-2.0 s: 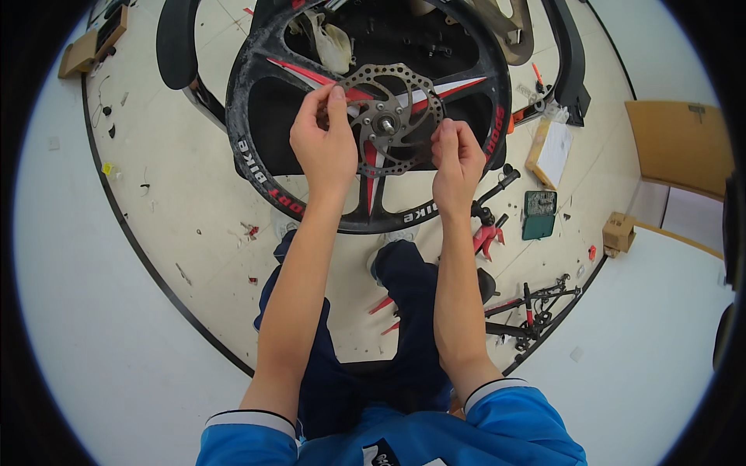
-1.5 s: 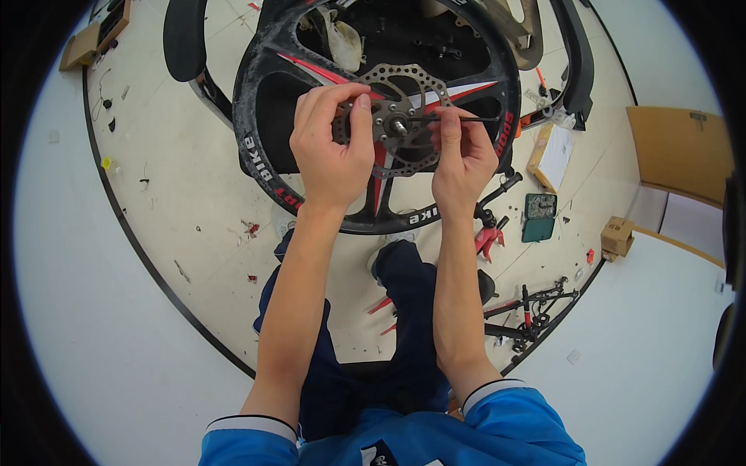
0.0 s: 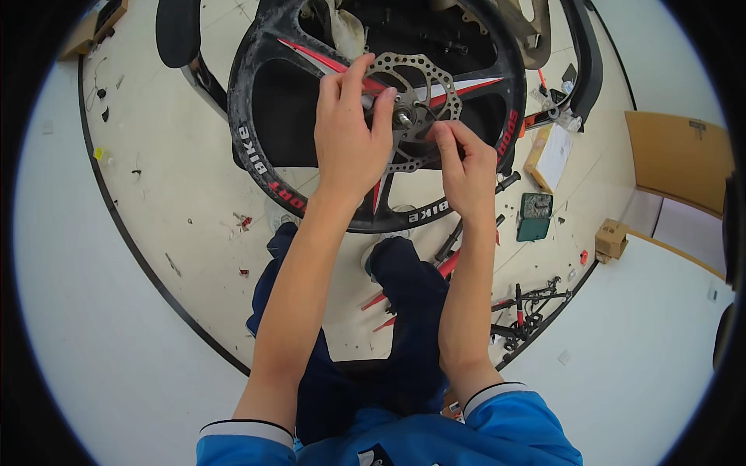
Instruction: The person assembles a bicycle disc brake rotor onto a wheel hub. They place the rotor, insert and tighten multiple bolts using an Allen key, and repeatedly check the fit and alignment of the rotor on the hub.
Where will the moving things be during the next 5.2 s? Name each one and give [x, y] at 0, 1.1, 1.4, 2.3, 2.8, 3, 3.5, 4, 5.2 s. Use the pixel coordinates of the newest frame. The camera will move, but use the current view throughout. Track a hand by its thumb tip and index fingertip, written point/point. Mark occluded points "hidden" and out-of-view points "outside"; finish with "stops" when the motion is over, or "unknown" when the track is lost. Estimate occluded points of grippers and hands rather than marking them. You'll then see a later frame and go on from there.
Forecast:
black L-shaped Allen key: [432, 115] [433, 109] [435, 108] [431, 100] [430, 101] [440, 94] [443, 94] [456, 108] [440, 165]
left hand: [392, 95]/[369, 59] [414, 116]/[375, 53] [413, 115]/[377, 53] [414, 113]/[379, 55] [418, 116]/[378, 57] [416, 117]/[381, 55] [419, 120]/[380, 53] [403, 121]/[407, 90] [427, 147]/[452, 129]
right hand: [435, 126]/[432, 135] [437, 114]/[428, 136] [439, 114]/[440, 136] [430, 101]/[459, 134] [437, 94]/[465, 93] [458, 86]/[451, 76] [452, 92]/[441, 77] [454, 102]/[451, 95] [426, 126]/[427, 106]

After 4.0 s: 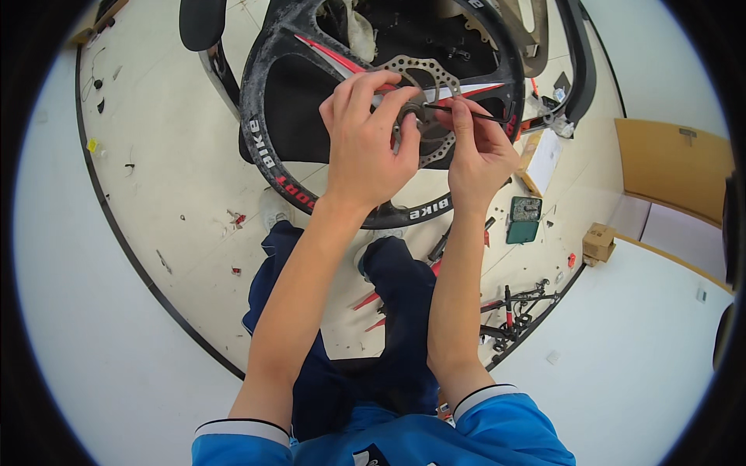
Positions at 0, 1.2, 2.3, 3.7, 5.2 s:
black L-shaped Allen key: [459, 112] [443, 165] [449, 150] [453, 148] [466, 159]
left hand: [410, 122]/[415, 94] [432, 147]/[457, 131] [438, 143]/[444, 137] [439, 154]/[457, 143] [439, 144]/[454, 131]
right hand: [458, 106]/[455, 100] [430, 128]/[432, 109] [434, 131]/[439, 113] [421, 126]/[435, 108] [482, 160]/[481, 135]

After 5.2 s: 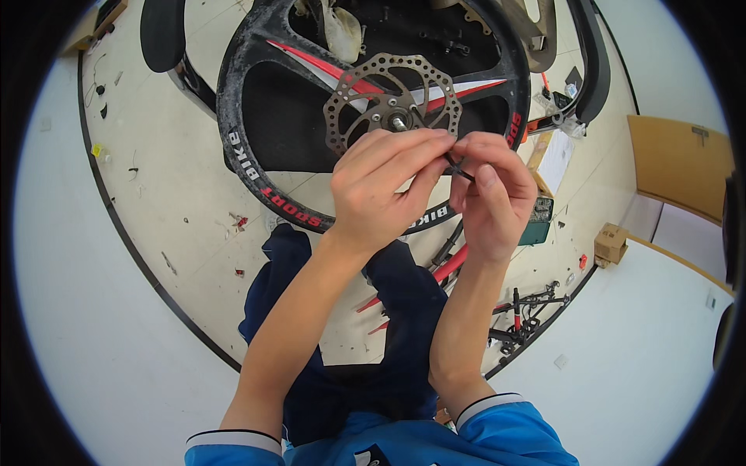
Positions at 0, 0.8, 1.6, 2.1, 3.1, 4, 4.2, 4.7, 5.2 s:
black L-shaped Allen key: [457, 169] [448, 150] [452, 160] [421, 158] [432, 160] [397, 117] [410, 106] [415, 104] [403, 117]
left hand: [428, 152]/[442, 137] [429, 142]/[441, 125] [431, 149]/[441, 134] [408, 140]/[416, 122] [417, 152]/[424, 142] [393, 125]/[397, 109] [404, 123]/[416, 107] [397, 117]/[400, 105] [396, 117]/[395, 107]
right hand: [475, 170]/[474, 141] [451, 160]/[454, 161] [435, 257]/[450, 244] [393, 390]/[428, 369] [447, 118]/[439, 110] [402, 127]/[413, 120] [393, 128]/[408, 113] [380, 143]/[399, 135] [385, 157]/[394, 155]

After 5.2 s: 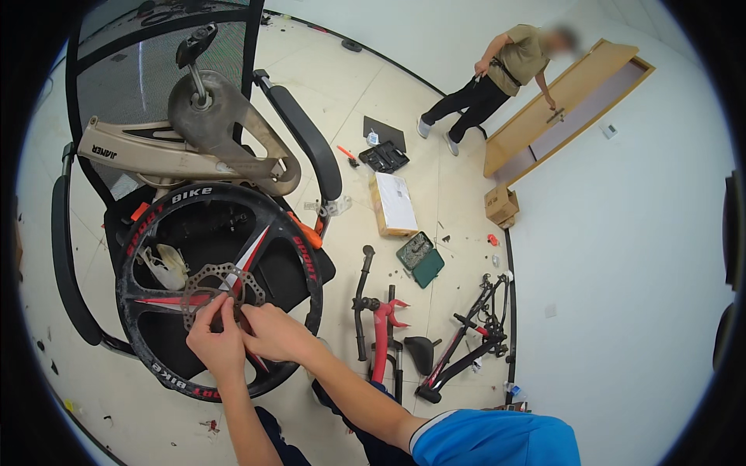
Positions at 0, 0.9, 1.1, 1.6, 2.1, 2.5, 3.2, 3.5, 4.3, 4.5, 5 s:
black L-shaped Allen key: [233, 296] [237, 275] [235, 274] [240, 290] [249, 301] [259, 301] [275, 300] [260, 303] [263, 314] [258, 311] [266, 310]
left hand: [227, 301]/[223, 295] [230, 298]/[227, 292] [229, 301]/[227, 294] [225, 302]/[221, 298] [250, 310]/[246, 302] [268, 311]/[265, 299] [265, 313]/[260, 300] [264, 318]/[257, 306] [254, 312]/[247, 304] [255, 310]/[244, 311] [249, 311]/[245, 299]
right hand: [242, 328]/[249, 321] [239, 239]/[238, 245] [236, 248]/[237, 256] [258, 273]/[258, 283] [250, 307]/[245, 294] [251, 290]/[247, 274] [246, 301]/[245, 288] [249, 306]/[244, 288] [250, 302]/[240, 287] [253, 300]/[244, 290] [249, 305]/[236, 288]

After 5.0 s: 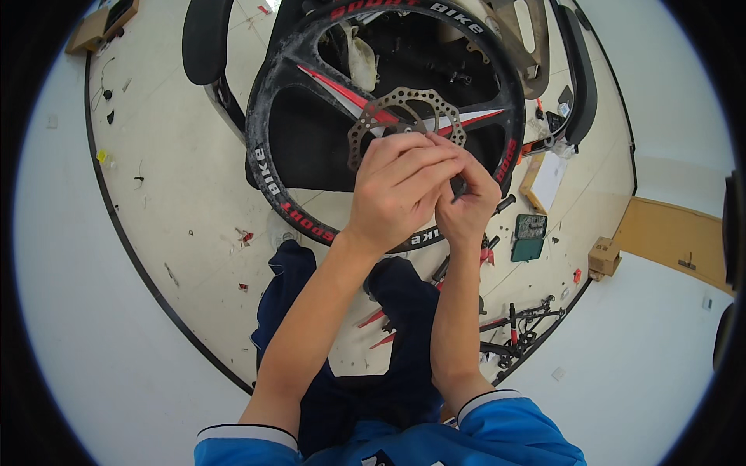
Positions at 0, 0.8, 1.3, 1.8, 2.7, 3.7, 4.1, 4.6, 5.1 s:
black L-shaped Allen key: [456, 186] [454, 185] [454, 184] [455, 177] hidden [440, 164] [441, 165] [440, 164] [428, 162]
left hand: [437, 174]/[456, 161] [445, 181]/[451, 175] [437, 177]/[452, 163] [439, 173]/[441, 152] [445, 188]/[468, 173] [420, 156]/[416, 138] [423, 153]/[418, 137] [422, 155]/[422, 139] [424, 147]/[421, 136]
right hand: [432, 166]/[436, 140] [428, 154]/[440, 148] [429, 156]/[439, 141] [431, 162]/[440, 140] [423, 159]/[430, 139] [442, 176]/[445, 164] [446, 181]/[449, 178] [442, 183]/[444, 184] [418, 188]/[423, 197]

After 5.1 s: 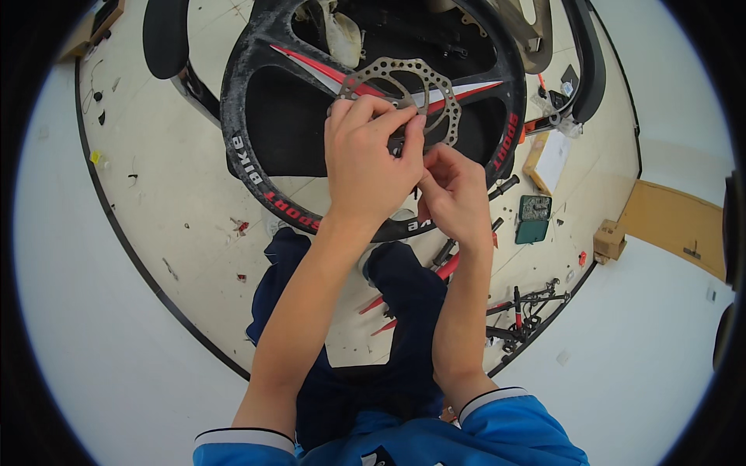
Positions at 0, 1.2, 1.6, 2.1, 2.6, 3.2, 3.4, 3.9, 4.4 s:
right hand: [411, 168]/[418, 177] [436, 153]/[434, 153] [431, 148]/[431, 152] [428, 153]/[429, 162] [423, 153]/[416, 162] [430, 150]/[423, 164] [431, 150]/[423, 167] [425, 148]/[416, 168] [437, 150]/[427, 174]

